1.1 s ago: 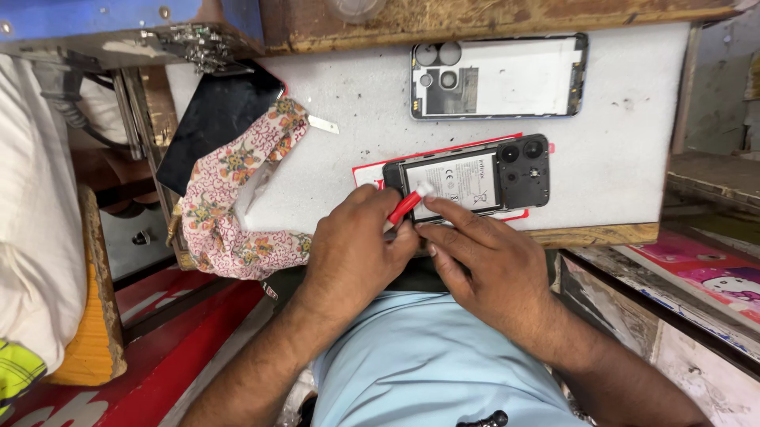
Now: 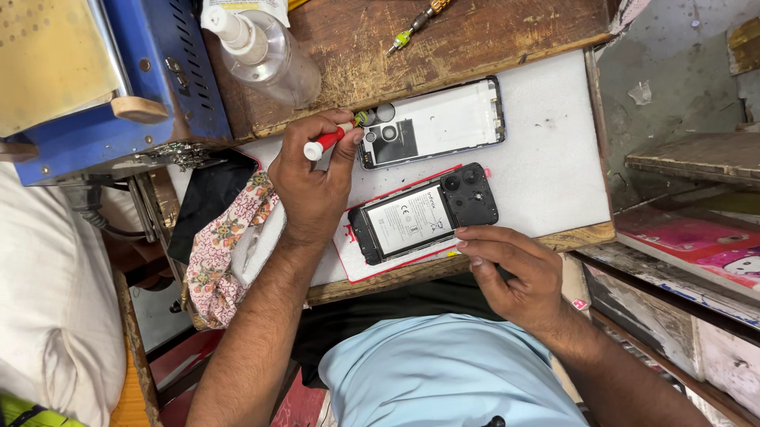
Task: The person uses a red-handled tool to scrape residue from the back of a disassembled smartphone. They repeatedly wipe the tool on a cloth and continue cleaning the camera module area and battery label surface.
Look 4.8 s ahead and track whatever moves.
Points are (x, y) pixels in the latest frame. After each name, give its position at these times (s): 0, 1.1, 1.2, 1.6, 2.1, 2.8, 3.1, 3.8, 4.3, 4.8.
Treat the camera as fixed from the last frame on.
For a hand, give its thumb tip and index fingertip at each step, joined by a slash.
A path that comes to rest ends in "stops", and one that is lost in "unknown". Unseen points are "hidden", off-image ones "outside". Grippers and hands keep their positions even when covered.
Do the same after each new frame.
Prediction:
red-handled screwdriver: (334, 136) (318, 207) (335, 211) (350, 236) (306, 187) (323, 176) (333, 231) (370, 345) (372, 348) (338, 305)
phone back cover: (431, 123) (443, 134) (446, 137) (443, 138) (476, 126) (493, 120) stops
left hand: (361, 132)/(333, 126) (326, 213)/(321, 198) (338, 220)/(331, 198) (345, 244)/(342, 217) (319, 187)/(303, 175) (339, 178)/(301, 162) (340, 231)/(289, 196) (396, 339)/(377, 343) (393, 350)/(376, 332) (374, 298)/(324, 307)
right hand: (471, 251)/(465, 245) (520, 166)/(499, 157) (525, 177)/(494, 162) (517, 201)/(500, 177) (558, 134)/(558, 136) (521, 178)/(520, 162) (406, 256)/(407, 233) (415, 311)/(414, 301) (411, 315)/(405, 298) (408, 292)/(402, 273)

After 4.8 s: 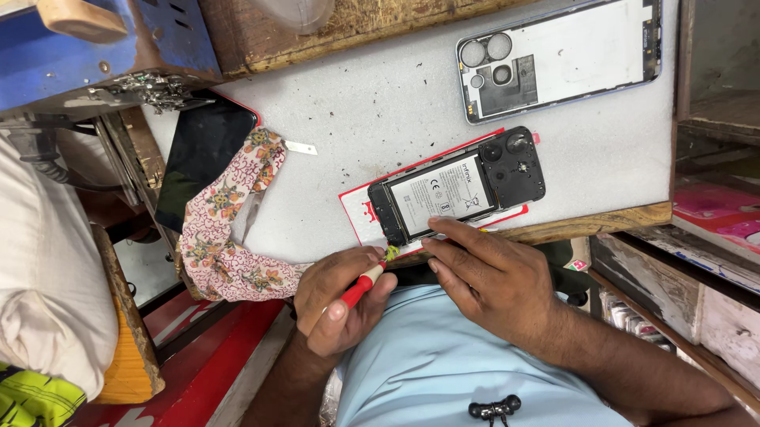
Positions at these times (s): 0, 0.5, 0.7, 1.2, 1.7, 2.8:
red-handled screwdriver: (359, 288) (403, 300) (399, 292) (386, 285) (391, 279) (399, 270)
left hand: (397, 277)/(345, 298) (434, 319)/(443, 327) (418, 307)/(429, 314) (413, 297)/(419, 295) (407, 291)/(415, 289) (410, 278)/(410, 277)

